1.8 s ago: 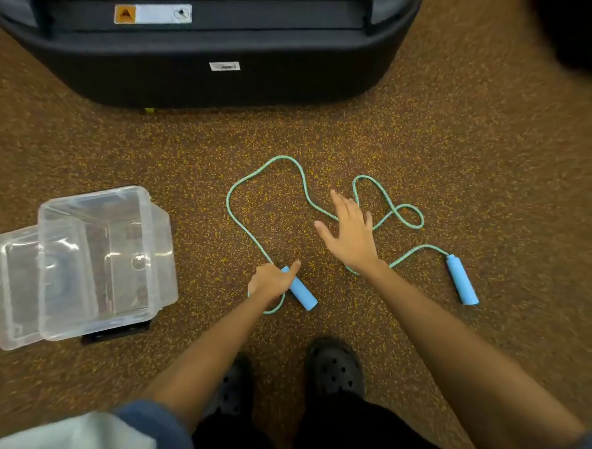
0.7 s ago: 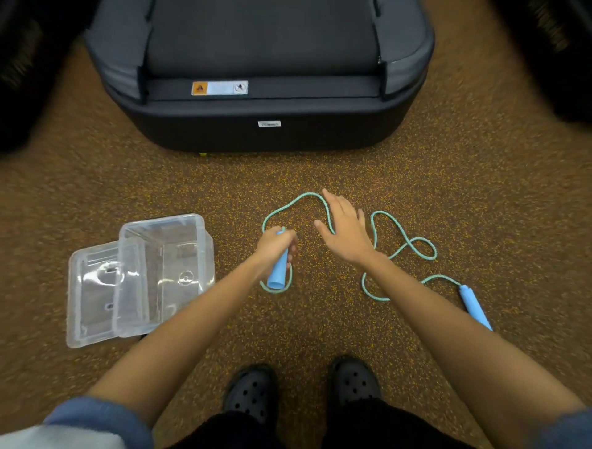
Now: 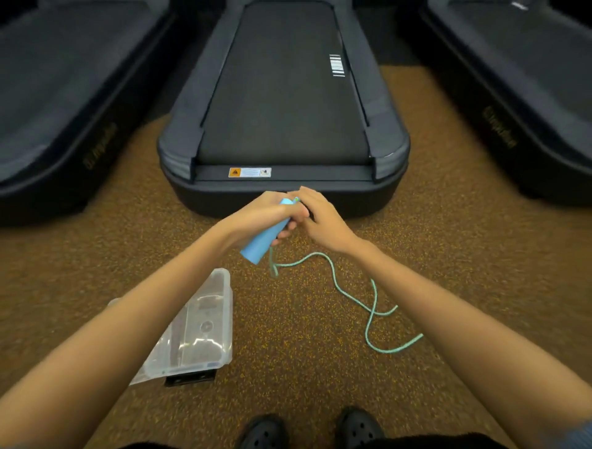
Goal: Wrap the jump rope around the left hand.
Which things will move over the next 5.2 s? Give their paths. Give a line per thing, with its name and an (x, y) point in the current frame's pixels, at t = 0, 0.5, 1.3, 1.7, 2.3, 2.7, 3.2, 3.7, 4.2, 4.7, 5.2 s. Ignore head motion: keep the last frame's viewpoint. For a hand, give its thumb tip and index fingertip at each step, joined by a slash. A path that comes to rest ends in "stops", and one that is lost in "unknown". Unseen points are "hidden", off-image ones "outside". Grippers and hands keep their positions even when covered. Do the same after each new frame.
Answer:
green jump rope with blue handles: (326, 258) (317, 262) (323, 245) (275, 210) (328, 264) (331, 261) (349, 256) (346, 256) (343, 239) (290, 195) (257, 233)
left hand: (304, 218)/(306, 219) (276, 188)/(271, 187) (227, 151)/(235, 152) (200, 130)/(212, 118) (282, 173)/(292, 193) (285, 179)/(286, 197) (250, 164)/(257, 187) (276, 184)/(270, 202) (268, 173)/(251, 190) (174, 111)/(167, 134) (226, 145)/(226, 160)
right hand: (294, 211)/(287, 204) (307, 185)/(310, 187) (320, 193)/(319, 204) (287, 218)/(284, 215) (254, 210)/(280, 213) (260, 202)/(281, 185) (296, 175)/(293, 179) (273, 180)/(280, 180) (297, 173)/(297, 178) (325, 216)/(321, 225) (271, 226)/(271, 228)

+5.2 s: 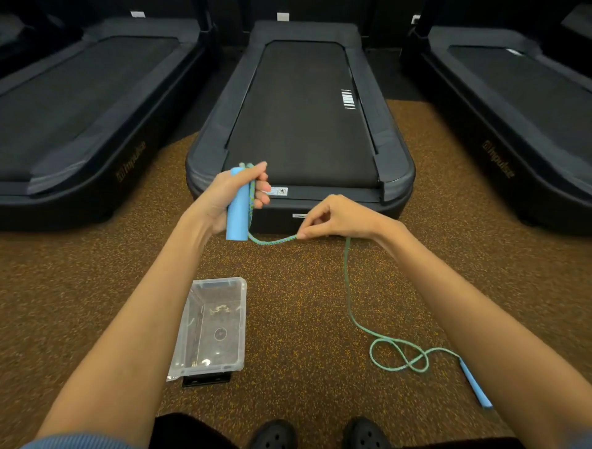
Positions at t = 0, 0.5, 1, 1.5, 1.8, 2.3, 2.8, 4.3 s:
green jump rope with blue handles: (287, 240) (283, 232) (290, 233) (292, 231) (293, 223) (275, 186) (258, 208) (277, 225)
left hand: (266, 166)/(266, 178) (297, 190)/(303, 207) (308, 187)/(315, 211) (300, 192)/(300, 204) (290, 182)/(290, 192) (246, 152)/(247, 161) (248, 159)/(252, 168) (303, 198)/(305, 212)
right hand: (298, 235)/(297, 237) (291, 213)/(297, 216) (302, 192)/(312, 192) (311, 191)/(309, 193) (317, 194)/(312, 193) (331, 214)/(328, 224) (308, 239)/(312, 247) (300, 194)/(307, 193)

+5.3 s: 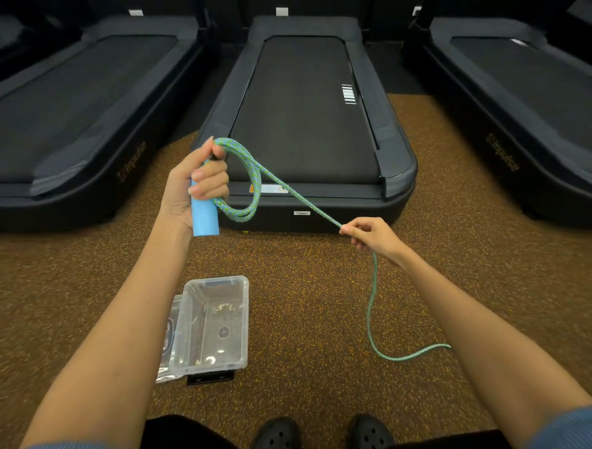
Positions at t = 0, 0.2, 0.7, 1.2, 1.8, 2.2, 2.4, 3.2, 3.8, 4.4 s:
green jump rope with blue handles: (250, 185) (246, 191) (271, 219) (282, 219) (284, 223) (290, 217) (291, 206) (259, 180) (258, 203) (285, 216)
left hand: (231, 147)/(246, 156) (232, 144)/(234, 154) (288, 188)/(295, 193) (302, 183)/(309, 202) (306, 188)/(306, 203) (314, 183)/(312, 198) (311, 174)/(309, 187) (244, 142)/(250, 152) (267, 163)/(270, 172) (306, 188)/(308, 199)
right hand: (344, 228)/(341, 233) (330, 244)/(330, 248) (296, 224)/(298, 226) (291, 203)/(309, 194) (307, 187)/(311, 188) (320, 186)/(311, 184) (320, 188)/(310, 186) (315, 229)/(309, 233) (312, 242)/(314, 243) (298, 216)/(308, 219)

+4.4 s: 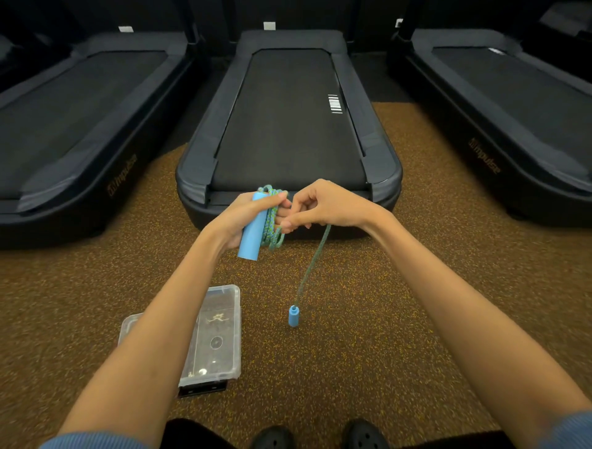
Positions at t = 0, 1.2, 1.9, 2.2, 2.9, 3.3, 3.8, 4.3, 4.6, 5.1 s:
green jump rope with blue handles: (269, 224) (273, 226) (270, 230) (268, 230) (259, 202) (249, 186) (247, 196) (265, 219) (270, 223) (277, 233)
left hand: (288, 196)/(291, 207) (290, 197)/(294, 205) (285, 200)/(283, 216) (284, 204)/(281, 217) (252, 165)/(248, 182) (232, 141)/(238, 151) (246, 156)/(254, 164) (280, 192)/(279, 198) (290, 195)/(296, 202) (297, 190)/(284, 217)
right hand: (281, 224)/(292, 226) (284, 198)/(301, 188) (291, 200)/(296, 199) (308, 194)/(302, 194) (329, 207)/(325, 215) (306, 223)/(303, 232) (279, 237)/(284, 245) (263, 226)/(279, 220) (270, 215)/(287, 200) (273, 214)/(301, 182)

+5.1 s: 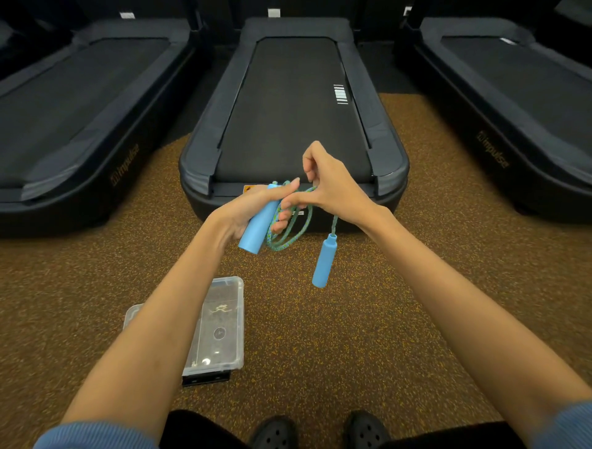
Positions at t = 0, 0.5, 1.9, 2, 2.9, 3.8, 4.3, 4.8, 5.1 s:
green jump rope with blue handles: (283, 224) (279, 218) (275, 187) (274, 186) (279, 185) (273, 182) (275, 178) (266, 174) (250, 177)
left hand: (305, 180)/(290, 209) (298, 189)/(294, 202) (265, 142)/(271, 150) (265, 139)/(270, 147) (273, 141)/(277, 148) (261, 140)/(266, 150) (252, 151)/(257, 156) (247, 154)/(246, 162) (235, 159)/(240, 160)
right hand: (280, 205)/(309, 173) (299, 192)/(309, 200) (308, 208)/(311, 224) (300, 215)/(296, 230) (300, 155)/(259, 197) (273, 174)/(275, 185) (293, 145)/(305, 160) (286, 140)/(291, 148) (269, 145)/(263, 155)

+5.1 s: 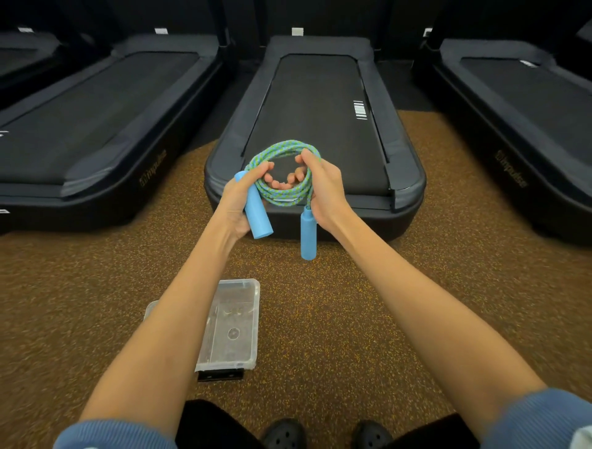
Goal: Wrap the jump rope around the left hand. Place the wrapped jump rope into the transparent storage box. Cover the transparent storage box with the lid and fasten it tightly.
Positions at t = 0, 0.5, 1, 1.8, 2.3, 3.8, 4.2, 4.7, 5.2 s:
green jump rope with blue handles: (282, 183) (226, 174) (204, 233) (221, 319) (230, 324) (237, 324) (236, 335) (226, 334) (226, 334)
left hand: (271, 166)/(275, 168) (209, 173)/(204, 163) (188, 230)/(184, 224) (205, 315)/(201, 311) (216, 321)/(209, 320) (223, 332)/(214, 311) (224, 315)/(219, 298) (162, 311)/(159, 295) (142, 346)/(128, 361)
right hand: (301, 155)/(295, 164) (251, 144)/(253, 157) (226, 210)/(226, 218) (234, 300)/(236, 305) (238, 305)/(245, 308) (243, 313)/(247, 304) (228, 297)/(232, 291) (179, 281)/(179, 273) (155, 303)/(162, 291)

